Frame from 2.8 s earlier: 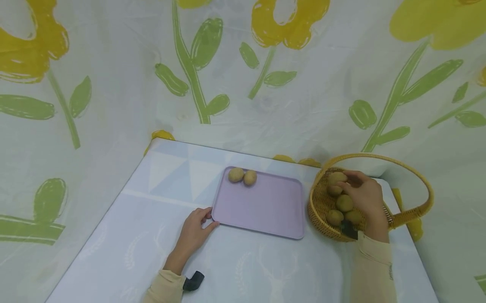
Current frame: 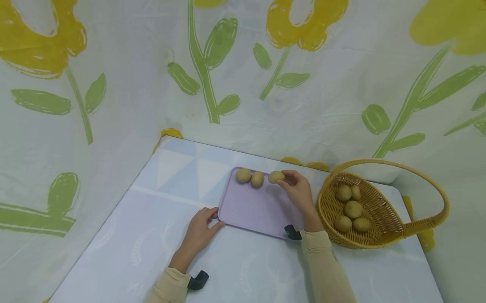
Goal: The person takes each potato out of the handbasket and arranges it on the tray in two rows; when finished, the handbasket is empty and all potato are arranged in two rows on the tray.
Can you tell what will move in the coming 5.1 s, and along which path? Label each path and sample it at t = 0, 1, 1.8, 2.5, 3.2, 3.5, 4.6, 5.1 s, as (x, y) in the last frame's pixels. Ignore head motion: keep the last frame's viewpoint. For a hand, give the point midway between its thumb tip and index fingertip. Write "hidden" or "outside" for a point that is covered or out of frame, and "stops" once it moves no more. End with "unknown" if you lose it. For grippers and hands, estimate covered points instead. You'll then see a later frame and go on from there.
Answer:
right hand: (279, 177) (274, 182) (277, 183) (276, 184) (278, 182) (278, 184) (329, 196) (345, 202)

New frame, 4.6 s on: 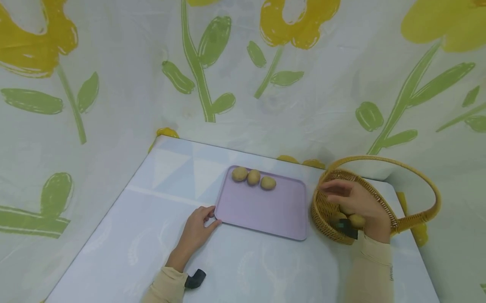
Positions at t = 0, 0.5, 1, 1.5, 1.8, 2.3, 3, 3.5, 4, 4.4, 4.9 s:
yellow-brown potato: (338, 218) (338, 218) (338, 218) (338, 218) (338, 218) (338, 218) (338, 219) (336, 215) (334, 208) (331, 202) (325, 199)
right hand: (324, 193) (340, 199) (340, 201) (339, 207) (339, 209) (338, 212) (336, 216) (335, 211) (335, 204) (333, 200) (326, 197)

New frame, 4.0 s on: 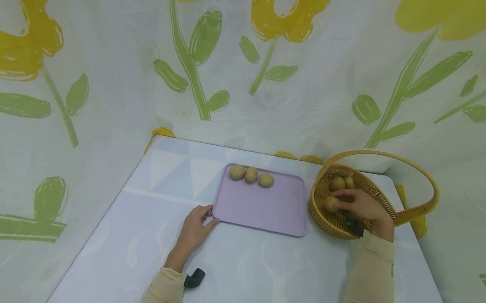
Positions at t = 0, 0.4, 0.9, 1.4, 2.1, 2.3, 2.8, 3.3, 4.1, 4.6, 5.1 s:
yellow-brown potato: (332, 204) (329, 198) (322, 195) (304, 188) (283, 181) (282, 179) (283, 177) (283, 180) stops
right hand: (333, 200) (330, 195) (324, 193) (305, 188) (283, 180) (283, 176) (285, 175) (284, 177) stops

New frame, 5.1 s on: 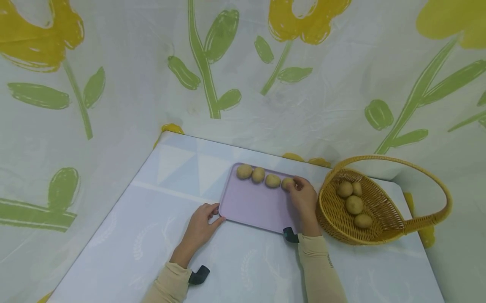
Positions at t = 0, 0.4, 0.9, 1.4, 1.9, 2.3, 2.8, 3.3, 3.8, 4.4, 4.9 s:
right hand: (291, 181) (290, 178) (296, 181) (323, 192) (333, 195) (343, 197) (354, 199) (356, 204) (360, 211) (362, 218) (361, 219)

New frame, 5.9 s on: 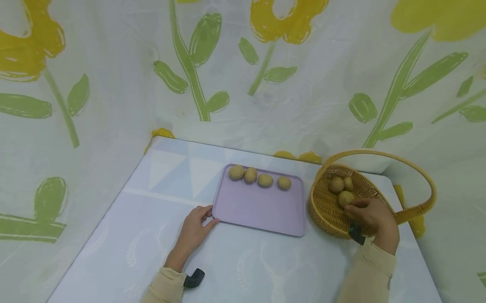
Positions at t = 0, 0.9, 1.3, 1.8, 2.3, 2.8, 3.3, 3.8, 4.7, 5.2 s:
yellow-brown potato: (352, 211) (336, 195) (302, 194) (264, 197) (246, 196) (236, 191) (231, 191) (228, 191) (223, 191) (223, 191)
right hand: (348, 207) (331, 190) (300, 189) (261, 197) (241, 195) (232, 190) (227, 188) (223, 188) (227, 184) (251, 182)

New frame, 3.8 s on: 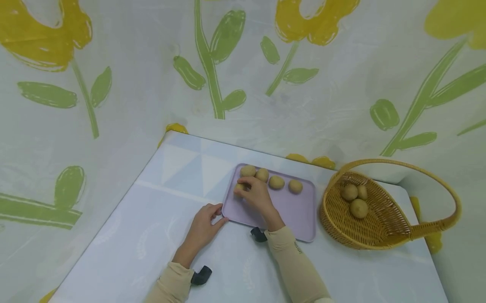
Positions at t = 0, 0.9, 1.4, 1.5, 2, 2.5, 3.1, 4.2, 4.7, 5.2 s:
right hand: (235, 187) (238, 184) (263, 183) (268, 184) (298, 189) (333, 194) (352, 197) (360, 200) (362, 201) (361, 204)

